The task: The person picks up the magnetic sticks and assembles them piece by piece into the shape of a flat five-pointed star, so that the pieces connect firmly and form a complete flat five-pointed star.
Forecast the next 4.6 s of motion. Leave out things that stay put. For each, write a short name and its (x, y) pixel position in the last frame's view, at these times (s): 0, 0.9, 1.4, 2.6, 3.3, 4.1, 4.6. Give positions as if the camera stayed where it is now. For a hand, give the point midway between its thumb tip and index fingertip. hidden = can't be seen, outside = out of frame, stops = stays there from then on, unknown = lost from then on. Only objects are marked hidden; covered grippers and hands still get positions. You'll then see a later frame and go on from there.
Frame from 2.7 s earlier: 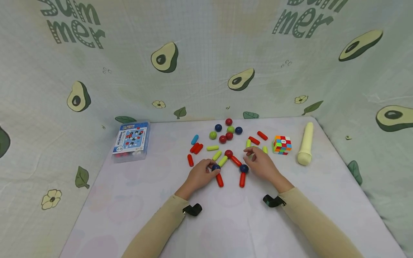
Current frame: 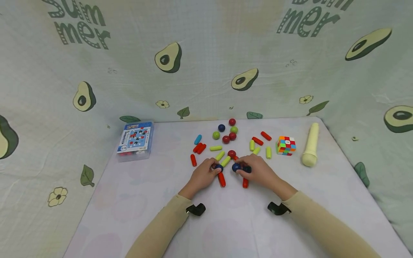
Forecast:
dark blue magnetic ball: (236, 168) (227, 192) (224, 190) stops
left hand: (221, 169) (221, 170) (221, 169) (220, 168) (223, 147) (230, 141) (227, 143)
right hand: (238, 170) (230, 195) (232, 189) (249, 170) stops

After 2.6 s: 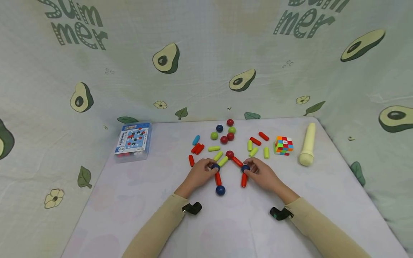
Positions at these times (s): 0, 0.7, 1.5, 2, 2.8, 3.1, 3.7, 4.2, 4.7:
red magnetic ball: (224, 140) (224, 140) (224, 140) (222, 143) (230, 169) (231, 179) (235, 186) (237, 187) (238, 188)
left hand: (218, 168) (221, 147) (227, 141) (225, 144) (233, 171) (235, 182) (237, 190) stops

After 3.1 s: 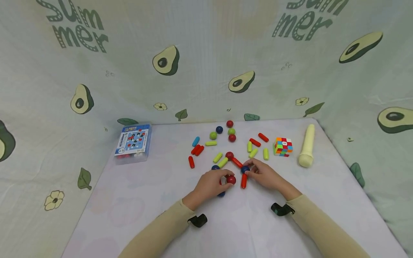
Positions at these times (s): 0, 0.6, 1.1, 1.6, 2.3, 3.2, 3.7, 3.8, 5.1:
red magnetic ball: (231, 180) (235, 187) (236, 188) stops
lime green magnetic stick: (217, 158) (217, 158) (217, 158) (217, 158) (217, 158) (217, 158) (218, 155) (218, 155) (230, 184)
left hand: (235, 183) (237, 191) (239, 192) (239, 193) (226, 172) (216, 162) (218, 158) (218, 158) (231, 187)

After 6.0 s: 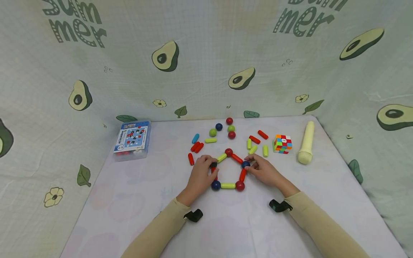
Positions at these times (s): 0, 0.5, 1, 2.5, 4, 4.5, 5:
magnetic stick and ball assembly: (228, 168) (227, 169) (223, 170) (223, 169) (222, 167) (218, 167) (217, 166)
red magnetic ball: (240, 186) (239, 185) (235, 186) (236, 184) (231, 185) stops
lime green magnetic stick: (228, 186) (227, 185) (223, 186) stops
left hand: (220, 168) (213, 164) (210, 163) (212, 166) (221, 170) (234, 187) (235, 186)
right hand: (247, 166) (246, 166) (240, 164) (239, 166) (241, 161) (253, 153) (254, 159)

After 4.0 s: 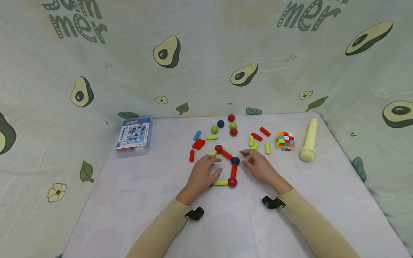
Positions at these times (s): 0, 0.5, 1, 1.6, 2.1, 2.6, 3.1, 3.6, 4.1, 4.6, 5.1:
lime green magnetic stick: (256, 146) (254, 149) (254, 154) (248, 172) (244, 176) stops
lime green magnetic stick: (268, 148) (268, 148) (268, 148) (268, 148) (268, 148) (268, 148) (268, 148) (267, 148) (262, 156) (255, 161) (244, 162)
left hand: (223, 167) (236, 185) (236, 183) stops
right hand: (243, 158) (256, 151) (256, 156) (250, 175) (245, 179) (247, 174) (267, 156) (270, 150) (263, 158) (256, 163) (247, 163)

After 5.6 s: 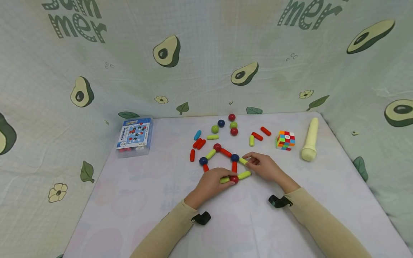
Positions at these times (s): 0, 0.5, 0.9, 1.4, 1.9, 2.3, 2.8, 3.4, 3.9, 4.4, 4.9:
red magnetic ball: (234, 132) (234, 132) (234, 132) (234, 132) (234, 132) (234, 132) (233, 132) (236, 135) (246, 150) (255, 162) (256, 168)
right hand: (247, 163) (247, 163) (247, 165) (246, 164) (247, 149) (240, 136) (235, 134) (237, 138) (247, 152) (256, 165) (257, 171)

